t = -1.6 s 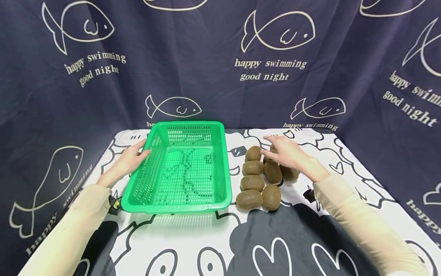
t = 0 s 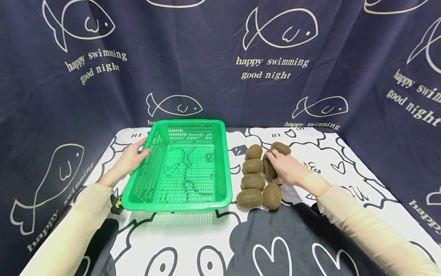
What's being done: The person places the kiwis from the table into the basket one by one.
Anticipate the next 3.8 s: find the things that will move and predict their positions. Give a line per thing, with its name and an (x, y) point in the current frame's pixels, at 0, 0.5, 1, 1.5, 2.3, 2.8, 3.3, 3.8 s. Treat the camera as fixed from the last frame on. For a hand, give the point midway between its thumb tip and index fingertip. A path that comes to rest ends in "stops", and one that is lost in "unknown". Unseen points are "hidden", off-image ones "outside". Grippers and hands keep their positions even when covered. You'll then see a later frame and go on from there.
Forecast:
brown kiwi: (270, 168) (270, 157) (269, 147) (263, 144) (247, 141) (233, 141) (217, 148) (205, 164)
right hand: (274, 169) (275, 158) (273, 146) (266, 143) (251, 140) (237, 140) (221, 147) (209, 163)

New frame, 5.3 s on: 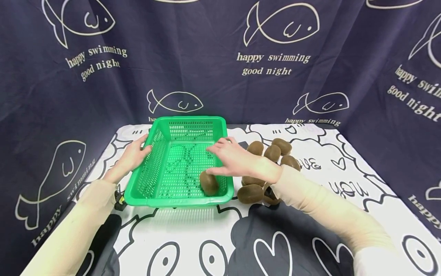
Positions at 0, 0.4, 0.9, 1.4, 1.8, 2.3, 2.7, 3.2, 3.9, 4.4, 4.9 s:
brown kiwi: (271, 198) (271, 198) (271, 198) (271, 192) (271, 190) (273, 177) (269, 162) (262, 155) (246, 148) (229, 145) (215, 156)
right hand: (211, 162) (238, 153) (266, 176) (277, 195) (279, 194) (280, 178) (275, 162) (268, 155) (251, 147) (232, 146) (217, 159)

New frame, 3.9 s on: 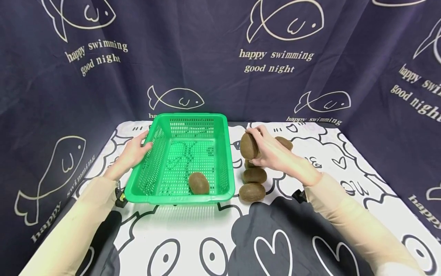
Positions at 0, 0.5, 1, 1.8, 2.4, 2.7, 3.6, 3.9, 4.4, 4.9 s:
brown kiwi: (249, 146) (231, 143) (218, 154) (212, 176) stops
right hand: (253, 146) (234, 144) (219, 157) (218, 159) (249, 179) (253, 195) (250, 202) (251, 198) (251, 198) (248, 191)

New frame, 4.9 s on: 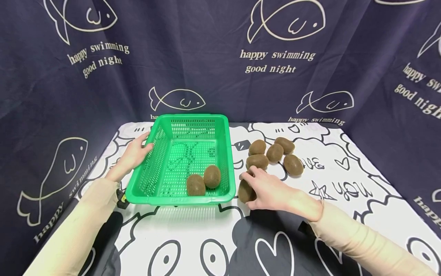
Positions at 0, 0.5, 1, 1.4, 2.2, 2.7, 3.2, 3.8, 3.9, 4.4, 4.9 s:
brown kiwi: (247, 190) (249, 162) (247, 156) (240, 152) (218, 155) (207, 156) (202, 158) (203, 159) (203, 159) (204, 159) (182, 166)
right hand: (249, 193) (250, 163) (248, 156) (242, 152) (219, 156) (208, 158) (204, 159) (204, 159) (204, 159) (204, 160) (217, 148)

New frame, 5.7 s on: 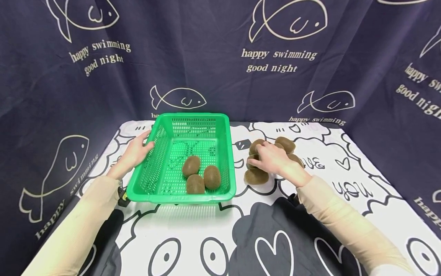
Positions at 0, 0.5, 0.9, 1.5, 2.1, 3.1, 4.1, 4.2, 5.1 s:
brown kiwi: (256, 176) (256, 176) (250, 175) (250, 178) (249, 160) (241, 144) (208, 152) (205, 154) (199, 162)
right hand: (258, 159) (258, 165) (255, 171) (254, 177) (251, 159) (244, 143) (209, 152) (206, 154) (199, 157)

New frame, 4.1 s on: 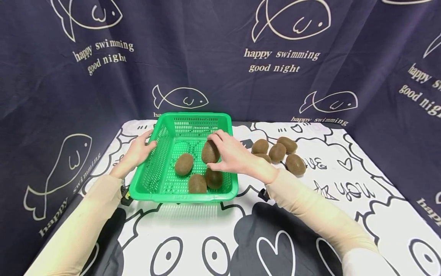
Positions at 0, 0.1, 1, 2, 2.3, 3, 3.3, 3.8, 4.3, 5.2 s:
brown kiwi: (211, 152) (208, 154) (201, 162) stops
brown kiwi: (263, 158) (263, 158) (263, 158) (263, 158) (263, 158) (257, 162) (257, 162) (256, 162) (257, 156) (250, 141)
right hand: (212, 152) (208, 153) (202, 156) (254, 148) (262, 156) (260, 162) (257, 163) (258, 163) (258, 158) (253, 140)

